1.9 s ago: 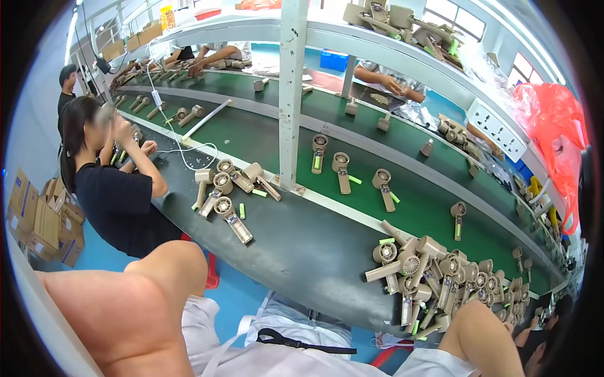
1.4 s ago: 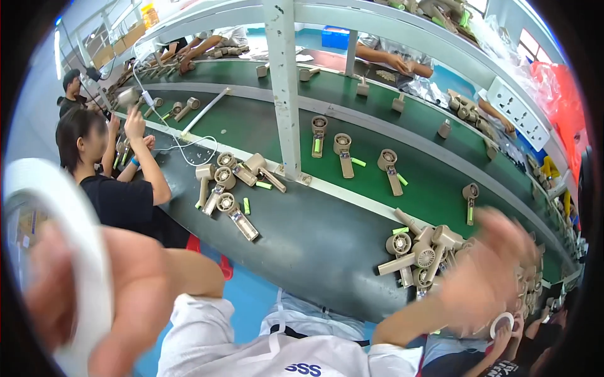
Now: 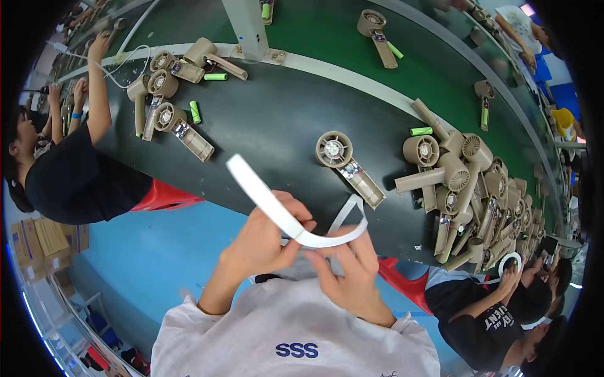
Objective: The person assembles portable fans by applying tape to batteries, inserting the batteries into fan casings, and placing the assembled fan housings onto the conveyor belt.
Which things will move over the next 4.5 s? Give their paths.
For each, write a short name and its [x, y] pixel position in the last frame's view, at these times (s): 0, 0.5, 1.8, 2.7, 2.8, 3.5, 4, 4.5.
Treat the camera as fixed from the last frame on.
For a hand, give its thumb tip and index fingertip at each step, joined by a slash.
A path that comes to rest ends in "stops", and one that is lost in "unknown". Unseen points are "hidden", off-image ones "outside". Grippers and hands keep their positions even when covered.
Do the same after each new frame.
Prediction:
white tape roll: [265, 196] [234, 189] [321, 207] [312, 211] [315, 216] [311, 218] [278, 227] [315, 230]
tan fan casing: [347, 167] [347, 167] [347, 167] [365, 177] [360, 179] [359, 187] [354, 199] [356, 197]
green battery: hidden hidden [353, 217] [361, 221] [362, 222] [356, 222] [339, 227] [386, 221]
left hand: [305, 228]/[306, 219] [294, 206]/[273, 224] [350, 237]/[343, 224] [329, 238]/[326, 226] [325, 249]/[329, 230] [320, 255]/[324, 237] [290, 260]/[292, 249] [346, 258]/[336, 251]
right hand: [313, 252]/[324, 248] [313, 296]/[318, 294] [356, 232]/[379, 190] [346, 245]/[361, 221] [347, 248]/[363, 224] [343, 250]/[354, 227] [327, 246]/[339, 232] [398, 248]/[388, 216]

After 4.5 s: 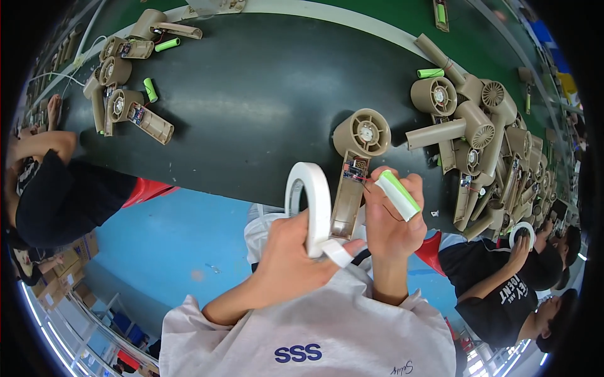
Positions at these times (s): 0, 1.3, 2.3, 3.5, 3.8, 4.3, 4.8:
white tape roll: [308, 207] [315, 212] [307, 222] [255, 176] [248, 173] [292, 183] [307, 153]
tan fan casing: [356, 162] [374, 173] [381, 181] outside stops
green battery: [400, 194] [361, 213] [365, 225] outside stops
tan fan casing: hidden hidden hidden hidden [334, 13] [363, 102] [363, 102]
left hand: [350, 240]/[337, 231] [340, 246]/[315, 245] [338, 256]/[313, 265] [300, 186]/[280, 201] [296, 191]/[275, 205] [331, 221]/[322, 222] [359, 175]/[344, 174]
right hand: [417, 227]/[401, 183] [354, 236]/[373, 212] [354, 252]/[381, 186] outside [343, 33]/[363, 55] [343, 247]/[344, 239] [409, 149]/[410, 125]

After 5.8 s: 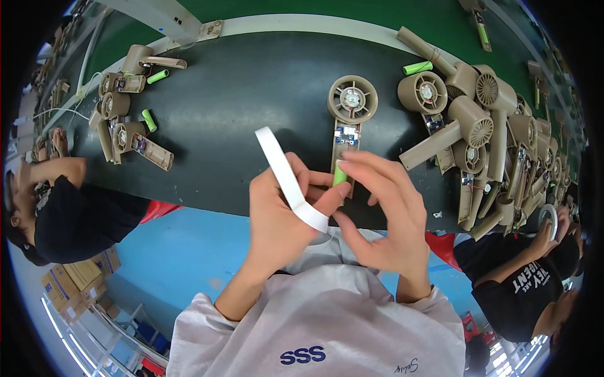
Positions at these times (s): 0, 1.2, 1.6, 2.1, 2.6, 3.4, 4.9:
white tape roll: [281, 172] [250, 195] [248, 190] [243, 192] [292, 204] [280, 213] [284, 204]
tan fan casing: [348, 127] [324, 134] [326, 140] [320, 142] [327, 152] [355, 153] [353, 172]
green battery: [340, 175] [312, 175] [301, 188] [303, 183] [328, 217] [337, 184] [341, 213]
left hand: [344, 188]/[307, 195] [313, 196]/[278, 212] [302, 201]/[273, 212] [307, 200]/[270, 218] [330, 242]/[326, 201] [327, 230]/[298, 213] [334, 243]/[333, 204]
right hand: [349, 210]/[353, 169] [315, 206]/[311, 186] [310, 218]/[317, 176] [313, 207]/[319, 177] [328, 243]/[337, 208] [337, 199]/[354, 192] [343, 232]/[354, 207]

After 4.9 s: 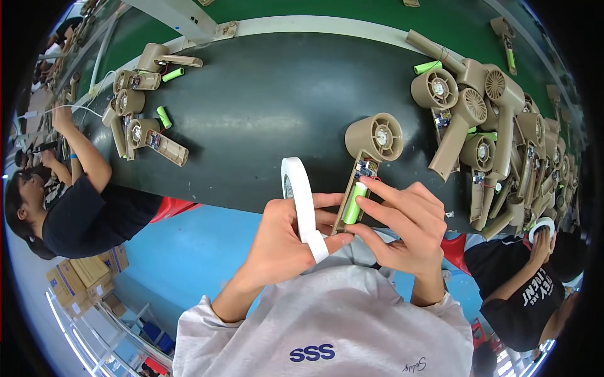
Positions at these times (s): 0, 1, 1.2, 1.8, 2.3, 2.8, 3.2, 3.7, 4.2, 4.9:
white tape roll: [297, 199] [230, 190] [213, 190] [172, 246] [186, 223] [270, 164] [268, 174] [264, 193] [257, 192] [281, 196]
tan fan casing: [367, 162] outside outside stops
green battery: [355, 203] outside outside stops
tan fan casing: [154, 140] [154, 140] [154, 140] [154, 140] [203, 139] [305, 163] [311, 156] [301, 159] stops
green battery: [164, 117] [164, 117] [164, 117] [164, 117] [218, 126] [326, 160] [347, 193] [306, 199] [303, 201] [311, 209]
left hand: [348, 239]/[347, 199] [292, 190]/[275, 197] [261, 191]/[237, 173] [209, 218]/[197, 237] [213, 208]/[210, 217] [314, 173]/[301, 170] [308, 180]/[293, 179] [313, 208]/[285, 221] [306, 207]/[270, 220] [317, 226]/[308, 194]
right hand: [356, 228]/[367, 201] outside [263, 66]/[265, 61] [294, 284]/[296, 276] [208, 153]/[221, 123] [340, 172]/[333, 153] [349, 194]/[345, 189] [356, 188]/[357, 164] [321, 224]/[306, 174] [321, 233]/[321, 193]

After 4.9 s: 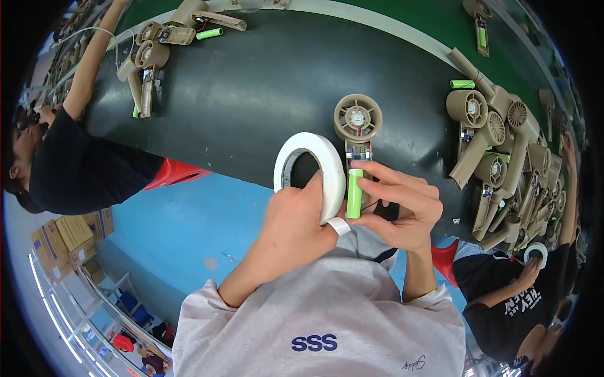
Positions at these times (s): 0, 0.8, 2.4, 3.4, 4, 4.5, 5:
white tape roll: [309, 177] [297, 188] [319, 195] [297, 149] [357, 129] [354, 124] [342, 141]
tan fan casing: [358, 143] [362, 149] [400, 157] [487, 22] stops
green battery: [354, 193] [381, 176] [383, 201] [484, 36] stops
tan fan casing: hidden hidden [539, 76] [539, 76] [539, 76] hidden [400, 111]
left hand: [340, 213]/[337, 179] [353, 207]/[327, 198] [373, 240]/[365, 165] [352, 194]/[342, 152] [430, 176]/[397, 181] [375, 135]/[356, 153] [363, 127]/[363, 120]
right hand: [349, 219]/[359, 179] [368, 200]/[386, 171] [402, 197]/[375, 174] [363, 194]/[368, 180] [534, 89]/[530, 83] [538, 54]/[525, 55] [374, 136]/[399, 120]

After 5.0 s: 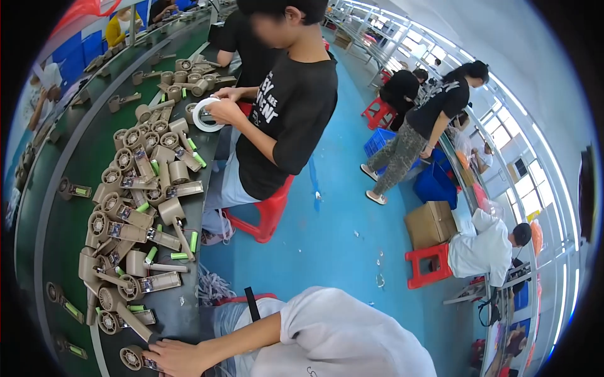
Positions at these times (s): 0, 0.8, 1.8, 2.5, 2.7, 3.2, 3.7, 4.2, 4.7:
tan fan casing: [140, 359] [157, 360] outside [155, 376] [154, 376] [155, 374] [155, 370] [159, 363] [159, 362]
left hand: [162, 372]/[158, 370] [191, 374]/outside outside outside outside outside outside outside outside
right hand: [163, 367]/[146, 352] outside outside outside outside outside outside/[158, 374] outside/[170, 373] [193, 376]/[173, 373]

